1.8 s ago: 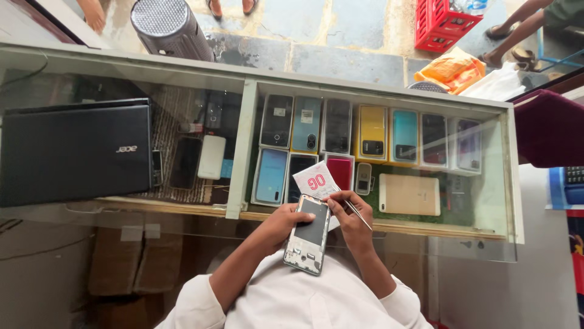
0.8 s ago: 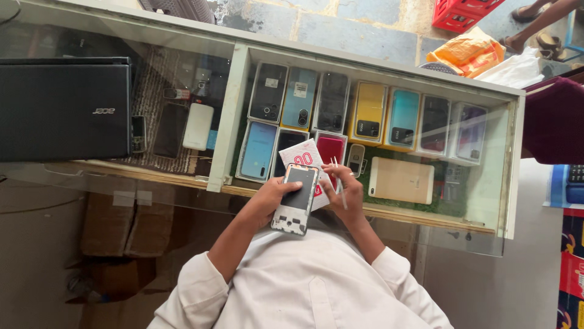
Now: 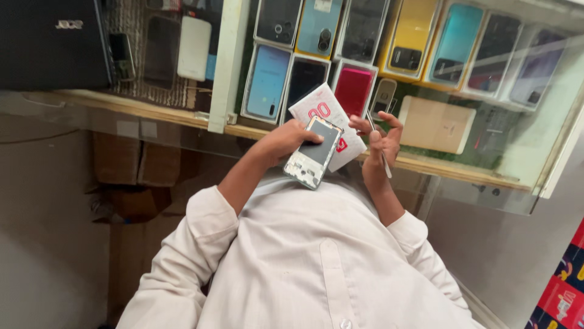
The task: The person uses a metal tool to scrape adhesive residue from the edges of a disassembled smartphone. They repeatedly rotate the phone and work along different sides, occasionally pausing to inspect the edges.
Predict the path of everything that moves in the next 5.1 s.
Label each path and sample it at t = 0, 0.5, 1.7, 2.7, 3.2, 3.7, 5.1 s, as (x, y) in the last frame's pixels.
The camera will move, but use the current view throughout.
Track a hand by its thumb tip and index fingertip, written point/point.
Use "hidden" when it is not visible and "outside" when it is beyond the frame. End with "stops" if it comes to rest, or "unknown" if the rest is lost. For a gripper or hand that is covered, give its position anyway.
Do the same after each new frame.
disassembled smartphone: (313, 153) (311, 149) (304, 143) (298, 139) stops
metal tweezers: (381, 151) (363, 150) (354, 146) (354, 137) (354, 137) (353, 138) (351, 131)
left hand: (320, 138)/(322, 141) (321, 134)/(322, 142) (315, 126)/(312, 135) (310, 121)/(307, 130) stops
right hand: (374, 134)/(376, 117) (347, 138)/(350, 131) (342, 134)/(343, 128) (338, 127)/(339, 121) (337, 127)/(339, 121) (335, 127)/(337, 122) (334, 122)/(336, 120)

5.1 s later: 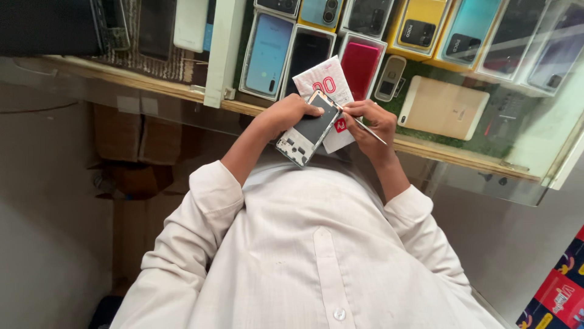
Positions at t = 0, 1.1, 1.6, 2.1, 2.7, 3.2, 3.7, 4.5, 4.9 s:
metal tweezers: (362, 124) (356, 124) (352, 124) stops
right hand: (346, 115)/(348, 113) (336, 112)/(338, 109) stops

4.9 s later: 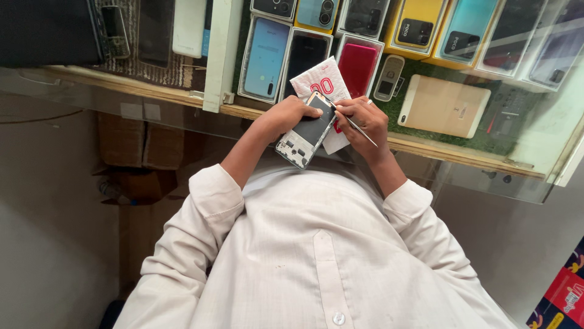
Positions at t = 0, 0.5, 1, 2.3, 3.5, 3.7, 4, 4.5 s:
right hand: (336, 113)/(338, 111) (335, 112)/(338, 111) (336, 113)/(338, 111) (336, 110)/(339, 109) (334, 110)/(338, 110) (335, 110)/(339, 108) (334, 106)/(338, 106) (331, 101)/(336, 102)

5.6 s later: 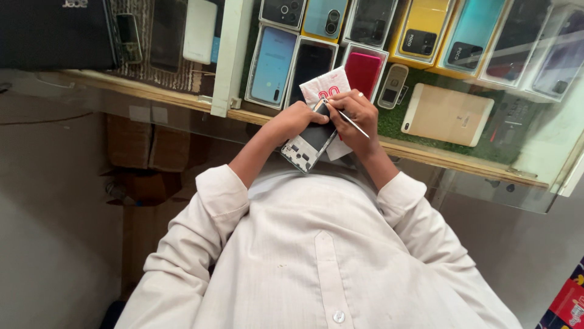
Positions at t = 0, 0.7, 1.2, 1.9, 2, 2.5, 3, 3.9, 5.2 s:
disassembled smartphone: (311, 135) (312, 133) (314, 131) (314, 127) (314, 127) (314, 132) (328, 182) (353, 262) (318, 169)
metal tweezers: (348, 119) (351, 124) (350, 116) (353, 108) (351, 107) (421, 116) (415, 123) (448, 185) (375, 148)
left hand: (331, 119)/(322, 127) (333, 114)/(326, 120) (333, 114)/(327, 121) (334, 110)/(327, 118) (333, 110)/(327, 117) (328, 110)/(327, 123) (337, 149)/(348, 158) (357, 235)/(364, 249) (329, 142)/(331, 158)
right hand: (326, 103)/(329, 101) (333, 104)/(337, 104) (332, 103)/(334, 99) (331, 93)/(334, 89) (330, 92)/(333, 89) (410, 96)/(385, 100) (391, 133)/(380, 140) (430, 208)/(411, 215) (350, 141)/(354, 133)

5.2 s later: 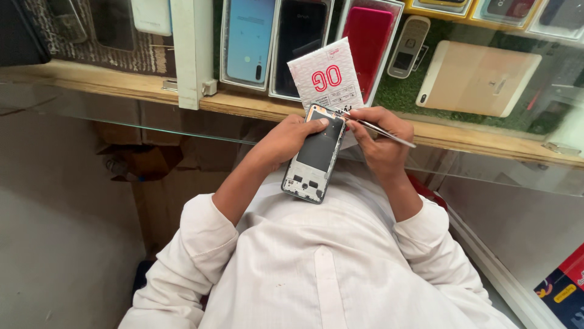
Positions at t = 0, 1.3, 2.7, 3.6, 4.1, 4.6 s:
metal tweezers: (379, 130) (364, 132) stops
left hand: (324, 121)/(328, 139) (325, 118)/(329, 132) (325, 117)/(329, 128) (327, 113)/(331, 124) stops

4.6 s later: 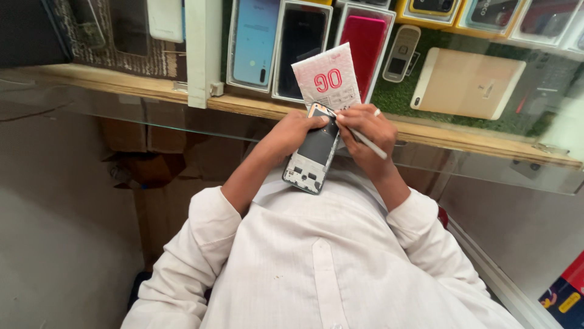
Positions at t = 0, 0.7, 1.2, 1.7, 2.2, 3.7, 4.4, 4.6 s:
disassembled smartphone: (312, 149) (312, 148) (313, 147) (313, 146) (313, 146) (313, 155) (323, 141) (323, 130)
metal tweezers: (360, 136) (360, 132) (360, 133) (362, 130) (363, 131) (359, 108) (369, 91) (359, 78)
left hand: (325, 120)/(329, 130) (324, 119)/(328, 129) (324, 118)/(328, 129) (326, 117)/(329, 128) (325, 118)/(329, 129) (333, 132)/(325, 141) (346, 113)/(332, 119) (348, 101)/(336, 110)
right hand: (337, 122)/(341, 119) (343, 127)/(341, 119) (343, 125)/(341, 118) (343, 121)/(341, 115) (343, 121)/(340, 115) (347, 113)/(352, 111) (361, 95)/(369, 88) (363, 85)/(372, 80)

